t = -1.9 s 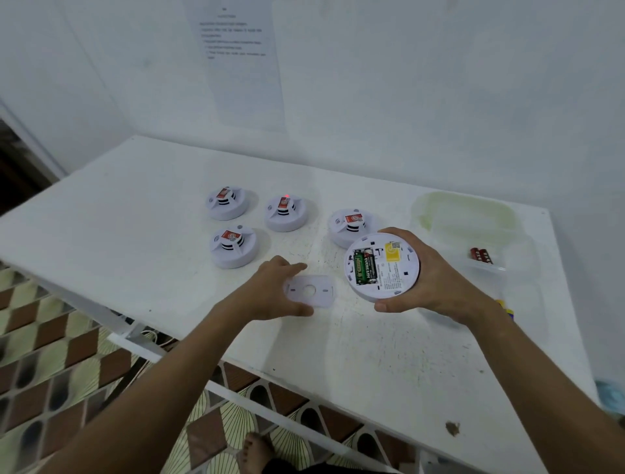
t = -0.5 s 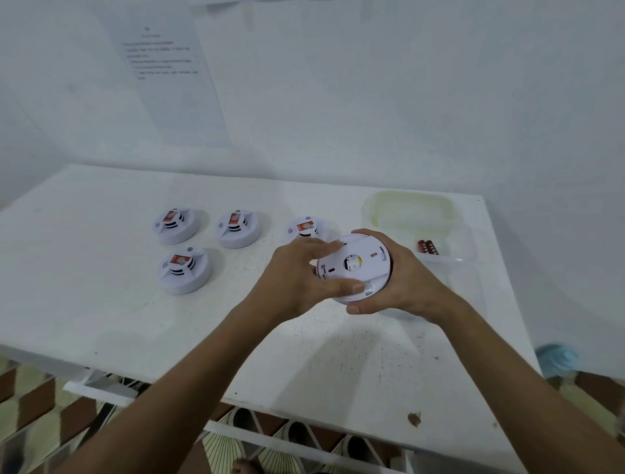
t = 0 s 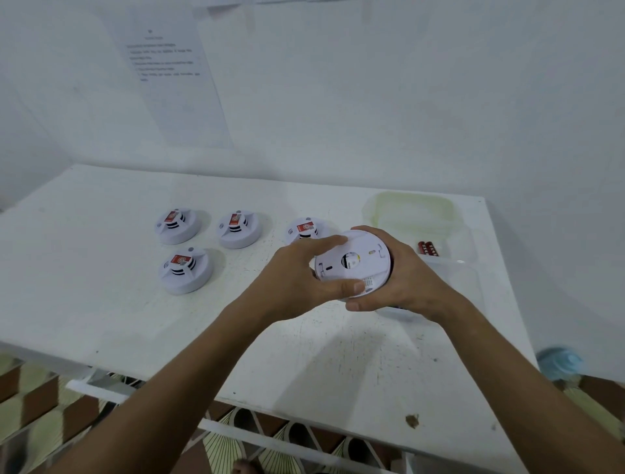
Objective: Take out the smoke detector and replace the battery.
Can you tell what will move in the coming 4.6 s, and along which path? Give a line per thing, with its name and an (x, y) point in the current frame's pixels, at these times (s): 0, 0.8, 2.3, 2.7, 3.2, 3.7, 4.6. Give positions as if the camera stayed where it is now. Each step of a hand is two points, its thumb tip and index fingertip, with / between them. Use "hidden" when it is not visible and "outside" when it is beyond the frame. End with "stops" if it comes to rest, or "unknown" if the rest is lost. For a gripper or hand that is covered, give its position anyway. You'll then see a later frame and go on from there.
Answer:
white round smoke detector: (354, 265) (348, 266) (305, 275) (252, 262) (217, 254) (219, 253) (227, 256)
left hand: (362, 283)/(346, 234) (328, 300)/(322, 233) (301, 312)/(302, 240) (243, 296)/(255, 239) (205, 287)/(224, 231) (203, 284)/(228, 229) (214, 287)/(236, 231)
right hand: (350, 306)/(346, 238) (346, 308)/(341, 241) (317, 321)/(304, 240) (255, 306)/(255, 231) (209, 293)/(227, 226) (209, 289)/(231, 225) (222, 292)/(235, 227)

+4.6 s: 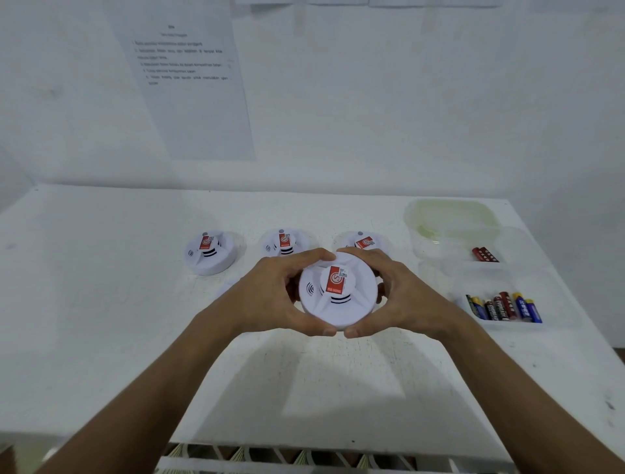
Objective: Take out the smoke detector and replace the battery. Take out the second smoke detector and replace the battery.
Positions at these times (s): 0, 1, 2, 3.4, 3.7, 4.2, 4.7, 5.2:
white round smoke detector: (338, 289) (342, 293) (345, 289) (329, 299) (330, 302) (334, 306) stops
white round smoke detector: (228, 287) (228, 287) (228, 287) (228, 287) (228, 287) (228, 287) (243, 301) (299, 277)
left hand: (335, 327)/(339, 259) (337, 331)/(342, 260) (341, 327)/(344, 256) (326, 329)/(320, 291) (324, 330)/(319, 296) (241, 314)/(233, 264) (236, 335)/(232, 302) (283, 303)/(278, 242)
right hand: (345, 332)/(334, 254) (348, 337)/(341, 258) (351, 332)/(344, 253) (330, 336)/(333, 283) (329, 339)/(338, 280) (248, 326)/(255, 261) (241, 334)/(251, 268) (304, 315)/(291, 240)

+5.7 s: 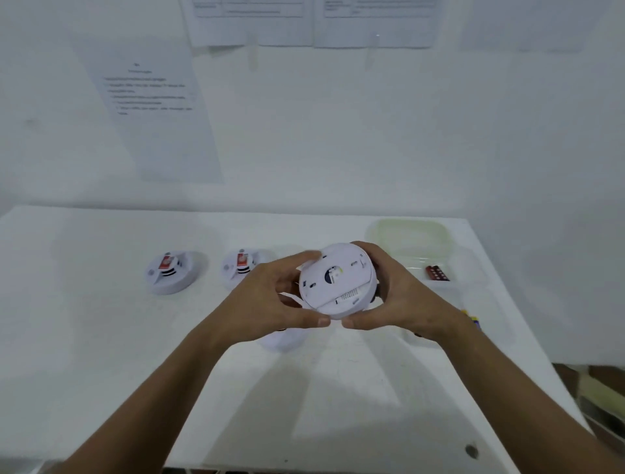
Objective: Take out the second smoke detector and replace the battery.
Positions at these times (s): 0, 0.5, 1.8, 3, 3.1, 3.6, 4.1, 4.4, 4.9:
white round smoke detector: (338, 281) (381, 288) (403, 302) (444, 334) (445, 332) (446, 330) (450, 331) (452, 326) (483, 302)
white plastic mounting plate: (335, 276) (373, 281) (389, 297) (356, 361) stops
dark blue and red battery: hidden hidden hidden (413, 329) (413, 326) (414, 323) (418, 325) (420, 321) (458, 290)
dark blue and red battery: hidden hidden hidden (421, 328) (420, 325) (422, 324) (424, 326) (424, 321) (457, 297)
left hand: (325, 324)/(325, 254) (353, 311)/(365, 259) (394, 330)/(375, 290) (411, 346)/(420, 291) (414, 349)/(425, 289) (415, 350)/(421, 298) (417, 347)/(425, 292) (421, 337)/(431, 280) (458, 299)/(442, 272)
right hand: (344, 324)/(338, 251) (382, 340)/(371, 258) (390, 345)/(396, 273) (435, 383)/(428, 299) (432, 379)/(427, 298) (435, 373)/(428, 299) (436, 373)/(431, 297) (438, 368)/(430, 293) (465, 341)/(466, 273)

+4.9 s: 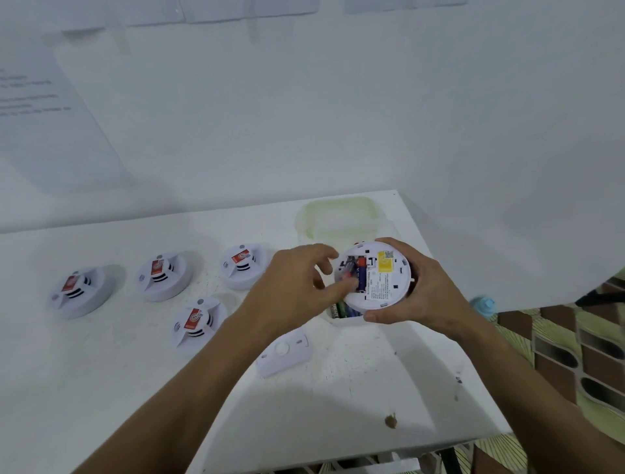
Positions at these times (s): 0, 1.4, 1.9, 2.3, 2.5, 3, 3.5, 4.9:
white round smoke detector: (374, 277) (392, 261) (387, 265) (388, 254) (384, 252) (399, 239) (441, 264) (456, 293)
dark blue and red battery: (349, 269) hidden hidden hidden hidden (353, 248) stops
dark blue and red battery: (360, 275) (374, 263) (370, 265) (358, 231) (340, 245) (333, 254) stops
blue and yellow battery: hidden hidden hidden hidden (394, 294) (394, 294) (394, 294) (431, 251)
left hand: (353, 277)/(341, 252) (376, 271)/(381, 243) (374, 276)/(377, 248) (373, 258)/(365, 247) (365, 235)/(357, 245) (317, 235)/(323, 240) (350, 267)/(346, 252) (427, 242)/(424, 233)
right hand: (367, 318)/(367, 249) (388, 304)/(385, 232) (383, 305)/(381, 236) (386, 293)/(380, 229) (379, 291)/(376, 227) (394, 277)/(396, 220) (436, 305)/(436, 243) (452, 333)/(451, 266)

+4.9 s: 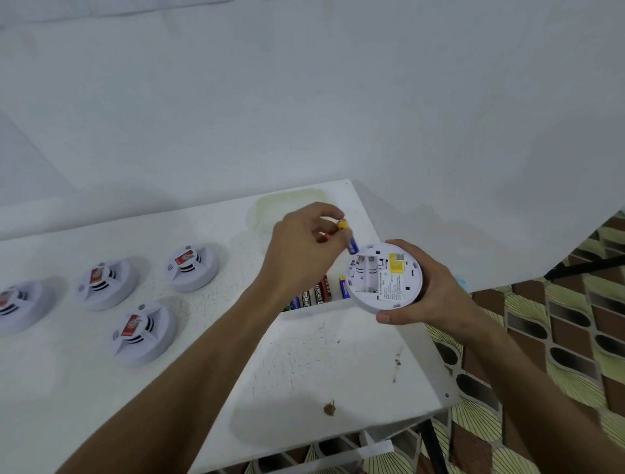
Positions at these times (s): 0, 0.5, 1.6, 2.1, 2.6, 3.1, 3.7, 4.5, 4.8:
white round smoke detector: (384, 278) (380, 269) (401, 277) (390, 279) (379, 283) (330, 275) (254, 294) (283, 294) (256, 299)
white plastic mounting plate: (237, 349) (237, 349) (237, 349) (237, 349) (237, 349) (237, 349) (237, 349) (237, 341) (222, 332)
blue and yellow battery: (348, 237) (368, 263) (389, 275) (378, 276) (369, 282) (313, 277) (238, 298) (267, 299) (238, 303)
green and black battery: hidden hidden hidden hidden (294, 290) (294, 279) (213, 305) (250, 306) (219, 311)
left hand: (349, 230)/(346, 221) (377, 287)/(378, 243) (321, 284)/(308, 280) (283, 295)/(281, 289) (294, 290)/(295, 279) (301, 281)/(302, 271) (238, 316)/(214, 259) (234, 374)/(214, 356) (212, 363)/(188, 339)
right hand: (380, 317)/(380, 251) (374, 310)/(374, 241) (396, 320)/(398, 253) (385, 319)/(387, 255) (378, 326)/(376, 256) (327, 324)/(318, 250) (264, 343)/(244, 267) (292, 345)/(271, 266) (267, 349)/(245, 273)

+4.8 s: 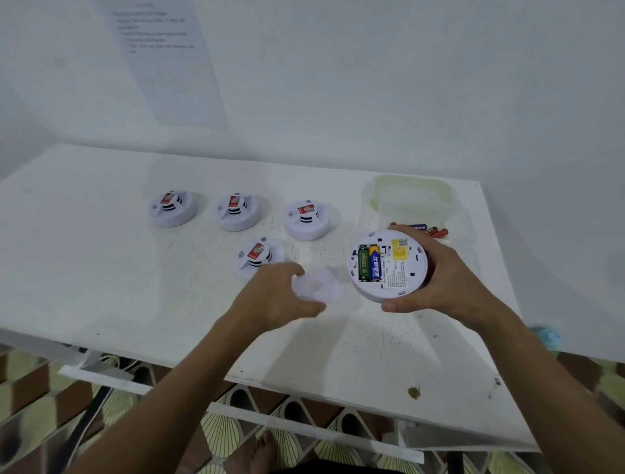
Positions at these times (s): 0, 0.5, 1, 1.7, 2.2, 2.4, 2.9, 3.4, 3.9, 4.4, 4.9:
white round smoke detector: (388, 265) (294, 243) (246, 228) (204, 234) (205, 218) (195, 226) (201, 227) (173, 238) (171, 240) (172, 237) (175, 232)
white plastic mounting plate: (316, 286) (311, 244) (278, 232) (254, 240) (261, 221) (254, 234) hidden hidden hidden hidden hidden
left hand: (323, 307)/(302, 279) (296, 260)/(287, 222) (241, 247)/(239, 219) (187, 246)/(198, 207) (182, 258)/(199, 200) (178, 247)/(193, 209) (163, 268)/(175, 192) (146, 273)/(171, 205) (144, 273)/(172, 209) (145, 269)/(168, 206) (164, 266)/(160, 187)
right hand: (387, 314)/(382, 239) (292, 287)/(291, 216) (242, 268)/(247, 206) (209, 274)/(211, 210) (193, 257)/(213, 193) (190, 272)/(197, 193) (193, 264)/(207, 198) (175, 283)/(191, 206) (173, 284)/(188, 207) (174, 280)/(191, 206) (179, 275)/(189, 200)

